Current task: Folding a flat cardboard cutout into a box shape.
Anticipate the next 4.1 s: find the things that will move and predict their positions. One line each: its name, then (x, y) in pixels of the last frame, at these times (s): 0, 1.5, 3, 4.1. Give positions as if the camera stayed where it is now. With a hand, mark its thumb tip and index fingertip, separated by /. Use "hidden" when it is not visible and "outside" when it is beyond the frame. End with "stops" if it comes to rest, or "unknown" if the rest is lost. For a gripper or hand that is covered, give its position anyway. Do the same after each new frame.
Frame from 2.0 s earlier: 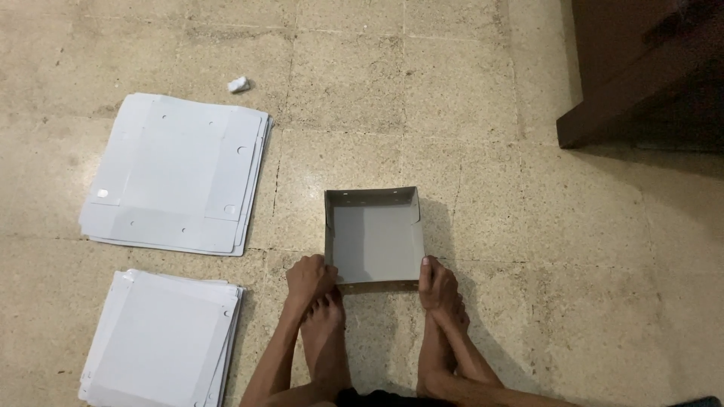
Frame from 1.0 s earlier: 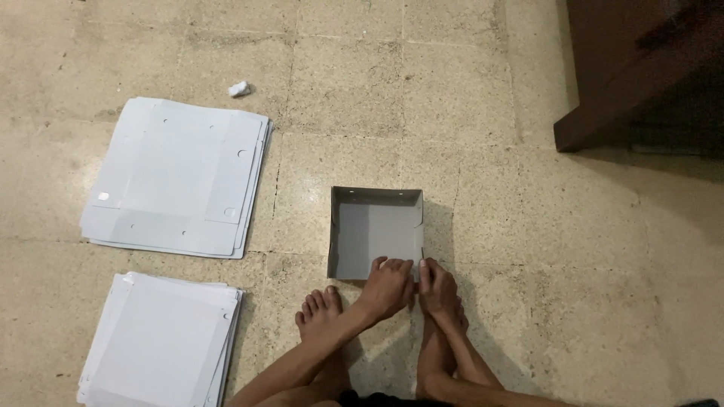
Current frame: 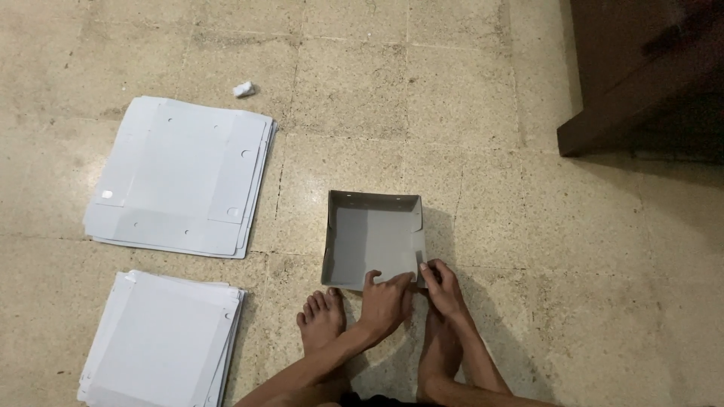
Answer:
gray open cardboard box: (373, 241) (371, 241) (368, 243) (387, 251)
left hand: (382, 296)/(382, 282) (361, 302)/(356, 286) (360, 305)/(355, 286) (344, 278)/(333, 284)
right hand: (424, 268)/(423, 275) (423, 271)/(419, 280) (412, 273)/(417, 284) (430, 282)/(437, 296)

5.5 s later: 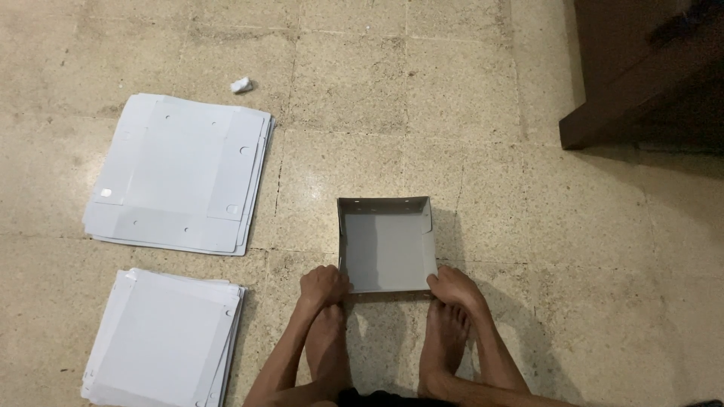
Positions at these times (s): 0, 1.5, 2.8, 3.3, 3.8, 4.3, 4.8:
left hand: (342, 280)/(332, 286) (346, 222)/(341, 216) (340, 216)/(343, 222) (339, 216)/(342, 224) (339, 213)/(341, 220) (349, 211)/(356, 199) (351, 211)/(357, 200)
right hand: (434, 278)/(442, 289) (430, 226)/(438, 201) (430, 206)/(432, 212) (430, 207)/(434, 207) (430, 207)/(434, 200) (430, 213)/(420, 199) (430, 214)/(421, 199)

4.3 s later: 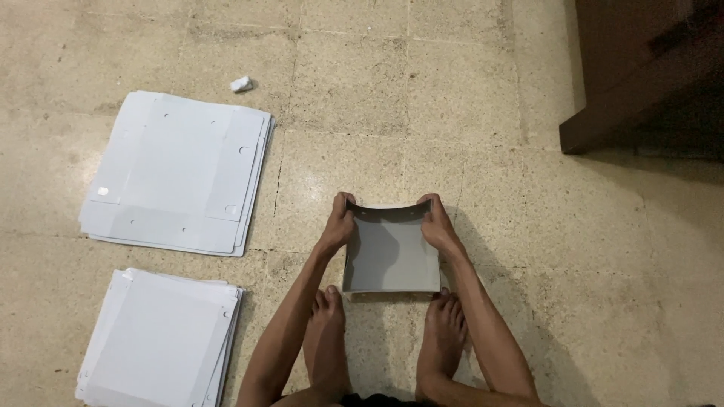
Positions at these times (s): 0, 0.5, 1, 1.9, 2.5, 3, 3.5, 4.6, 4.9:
gray open cardboard box: (391, 248) (391, 248) (391, 246) (391, 253) (386, 264) (392, 253) stops
left hand: (348, 213)/(356, 201) (350, 214)/(356, 202) (347, 208)/(359, 199) (353, 217)/(341, 206) (346, 273)/(332, 251) (344, 286)/(335, 284) (339, 279)/(334, 295) (339, 285)/(335, 297) (342, 286)/(335, 301)
right hand: (430, 216)/(419, 202) (429, 217)/(420, 202) (429, 210)/(422, 196) (427, 221)/(438, 207) (435, 270)/(437, 270) (433, 287)/(444, 294) (437, 289)/(446, 298) (435, 285)/(448, 288) (436, 290)/(446, 307)

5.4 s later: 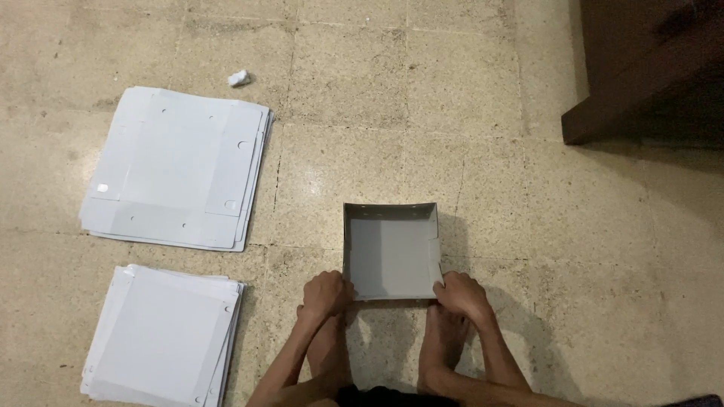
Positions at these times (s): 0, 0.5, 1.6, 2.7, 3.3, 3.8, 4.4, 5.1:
gray open cardboard box: (391, 253) (391, 252) (396, 242) (397, 212) (394, 214) (393, 214) (389, 206) (393, 221)
left hand: (341, 283)/(336, 296) (352, 272)/(336, 282) (352, 211)/(349, 213) (362, 255)/(344, 228) (362, 264)/(347, 225) (352, 264)/(352, 232) (341, 246)/(304, 230) (363, 265)/(348, 227)
right hand: (440, 284)/(449, 300) (435, 272)/(448, 279) (432, 212)/(437, 207) (438, 251)/(447, 231) (425, 259)/(437, 231) (427, 255)/(434, 231) (417, 263)/(426, 239) (424, 263)/(441, 234)

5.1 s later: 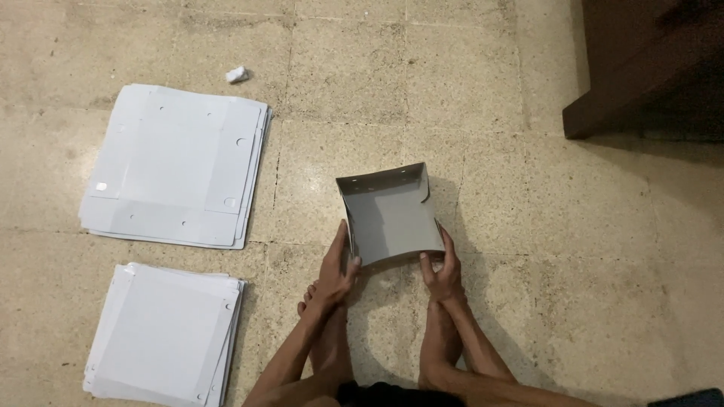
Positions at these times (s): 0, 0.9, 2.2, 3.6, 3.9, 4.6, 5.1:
gray open cardboard box: (390, 215) (389, 201) (390, 213) (370, 208) (391, 212) (390, 206) (390, 221)
left hand: (361, 258)/(345, 221) (352, 247)/(328, 219) (374, 263)/(347, 223) (351, 249)/(324, 219) (366, 262)/(347, 222) (357, 239)/(344, 222) (348, 256)/(337, 264)
right hand: (422, 256)/(440, 228) (428, 248)/(439, 226) (424, 251)/(439, 227) (421, 250)/(445, 219) (422, 251)/(443, 222) (432, 240)/(433, 228) (435, 254)/(442, 267)

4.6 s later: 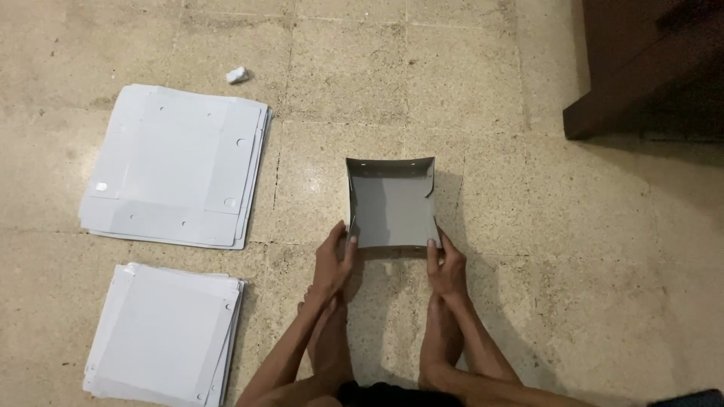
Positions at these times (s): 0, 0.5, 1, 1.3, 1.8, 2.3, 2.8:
gray open cardboard box: (390, 205) (391, 220) stops
left hand: (358, 238)/(345, 221) (348, 255)/(337, 263) (340, 250)/(335, 261) (362, 210)/(335, 211) (345, 190)/(346, 195) (344, 190)/(346, 193) (356, 225)/(339, 226)
right hand: (432, 240)/(434, 227) (435, 253)/(443, 266) (436, 250)/(447, 256) (427, 214)/(448, 219) (434, 184)/(432, 189) (434, 184)/(433, 189) (431, 227)/(445, 228)

